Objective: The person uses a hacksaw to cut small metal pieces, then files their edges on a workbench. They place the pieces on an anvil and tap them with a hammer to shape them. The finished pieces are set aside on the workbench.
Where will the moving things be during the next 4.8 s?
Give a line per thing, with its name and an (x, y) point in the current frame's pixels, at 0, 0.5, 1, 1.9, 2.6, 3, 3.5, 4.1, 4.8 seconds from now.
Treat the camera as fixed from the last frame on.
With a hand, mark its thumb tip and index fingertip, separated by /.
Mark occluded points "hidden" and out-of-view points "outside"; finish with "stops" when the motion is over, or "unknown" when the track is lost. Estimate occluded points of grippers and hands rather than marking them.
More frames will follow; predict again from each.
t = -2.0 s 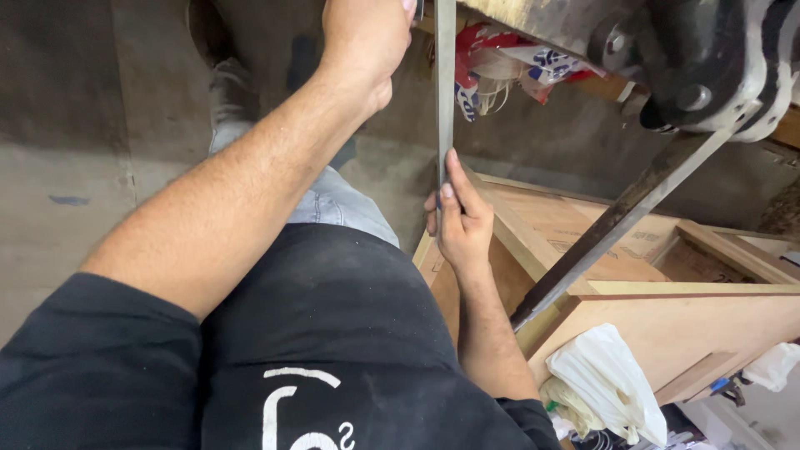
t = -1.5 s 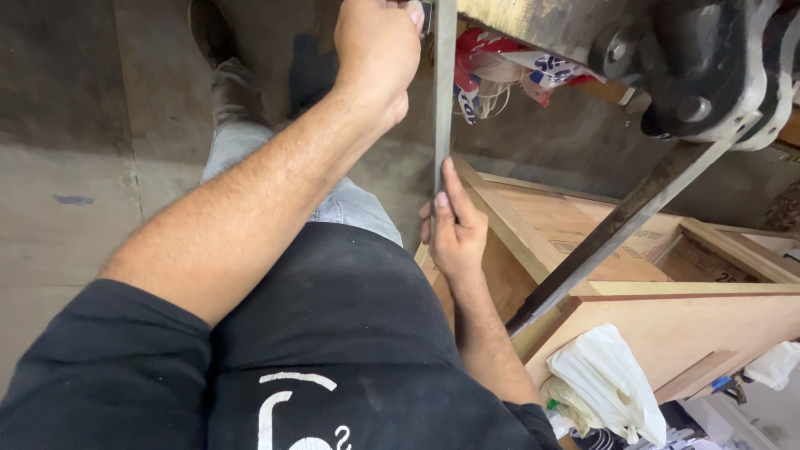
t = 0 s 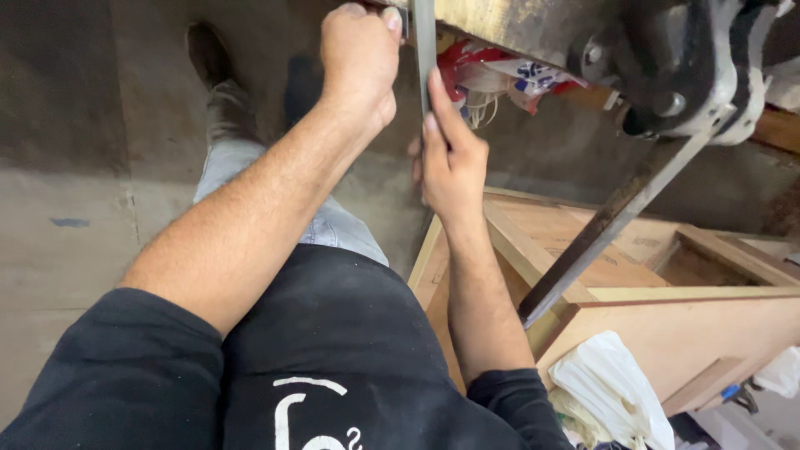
flat metal file with white and blue handle: (426, 50) (424, 55) (425, 60) (543, 29) outside stops
small curved metal piece: (405, 24) (404, 22) (407, 30) (364, 105) outside hidden hidden hidden hidden
left hand: (393, 16)/(397, 23) (393, 15)/(393, 25) (396, 18)/(398, 28) (356, 70)/(363, 79) outside outside outside unknown
right hand: (429, 135)/(434, 93) (430, 144)/(438, 103) (427, 141)/(436, 100) (500, 124)/(543, 74) outside outside unknown

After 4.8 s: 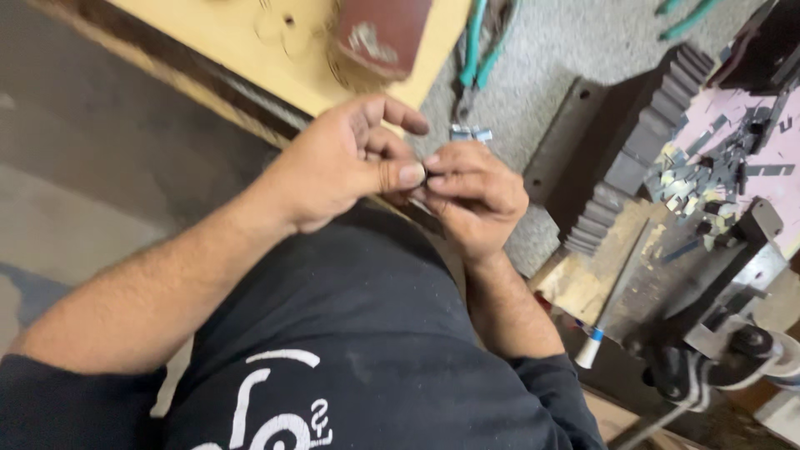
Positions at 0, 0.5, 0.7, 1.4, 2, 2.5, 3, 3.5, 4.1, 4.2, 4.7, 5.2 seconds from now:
wooden-handled hammer: (571, 265) (571, 265) (571, 265) (571, 265) (571, 265) (571, 265) (571, 265) (580, 199) (649, 275) (612, 275) (588, 284) (586, 268)
small curved metal piece: (428, 175) (439, 167) (500, 202) (495, 219) (509, 222) (526, 190) stops
small curved metal piece: (474, 175) (474, 175) (474, 175) (468, 170) (472, 184) (483, 198) (526, 204) (567, 165) stops
left hand: (418, 170)/(422, 131) (421, 153)/(431, 138) (448, 182)/(456, 162) (465, 194)/(470, 180) (479, 193)/(484, 179) (485, 209)/(493, 194) (529, 202)/(532, 196) (571, 157)/(573, 140) (569, 154)/(574, 127) (570, 154)/(577, 126) stops
right hand: (420, 197)/(438, 188) (420, 197)/(448, 193) (464, 218)/(489, 219) (469, 220)/(484, 217) (481, 223)/(494, 223) (492, 237)/(506, 236) (510, 253)/(524, 254) (527, 243)/(539, 240) (546, 313)/(570, 289) (531, 322)/(582, 301) (512, 327)/(568, 311) (510, 325)/(576, 314)

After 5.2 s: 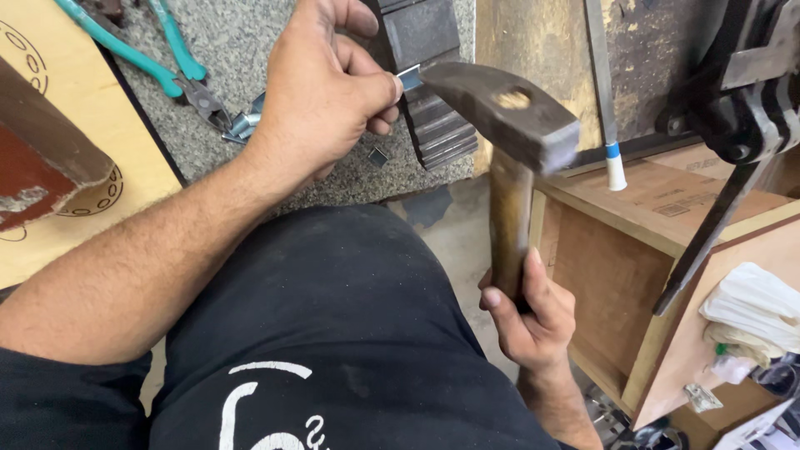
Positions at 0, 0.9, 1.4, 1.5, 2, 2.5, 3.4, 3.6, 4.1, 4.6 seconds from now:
wooden-handled hammer: (511, 181) (513, 192) (531, 180) (524, 175) (517, 176) (516, 175) (520, 206) (502, 193) (494, 185) (498, 185)
small curved metal piece: (409, 79) (407, 83) (397, 85) (390, 93) (392, 90) (404, 81) (406, 77) (404, 82) (407, 74) (405, 75)
left hand: (389, 76)/(368, 23) (393, 76)/(369, 22) (386, 85)/(383, 36) (377, 96)/(394, 50) (380, 90)/(375, 73) (394, 76)/(376, 51) (390, 76)/(360, 32) stops

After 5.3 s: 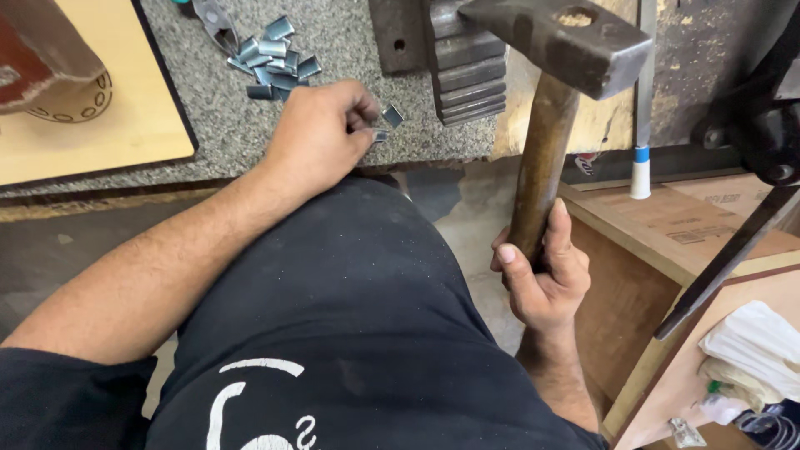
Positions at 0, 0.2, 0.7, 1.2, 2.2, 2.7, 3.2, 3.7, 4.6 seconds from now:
wooden-handled hammer: (550, 131) (539, 134) (531, 129) (531, 127) (517, 135) (542, 160) (529, 145) (525, 142) (558, 133)
small curved metal piece: (392, 116) (394, 118) (382, 77) (403, 12) (427, 2) (434, 8) (434, 8) outside (433, 15)
left hand: (372, 131)/(371, 115) (379, 123)/(386, 111) (385, 94)/(398, 69) outside outside outside outside outside outside
right hand: (505, 248)/(559, 198) (503, 247)/(553, 201) (497, 242)/(547, 195) (494, 239)/(546, 187) (480, 243)/(534, 197) (484, 251)/(547, 207) (487, 253)/(547, 204) (487, 256)/(539, 203) (500, 250)/(564, 198)

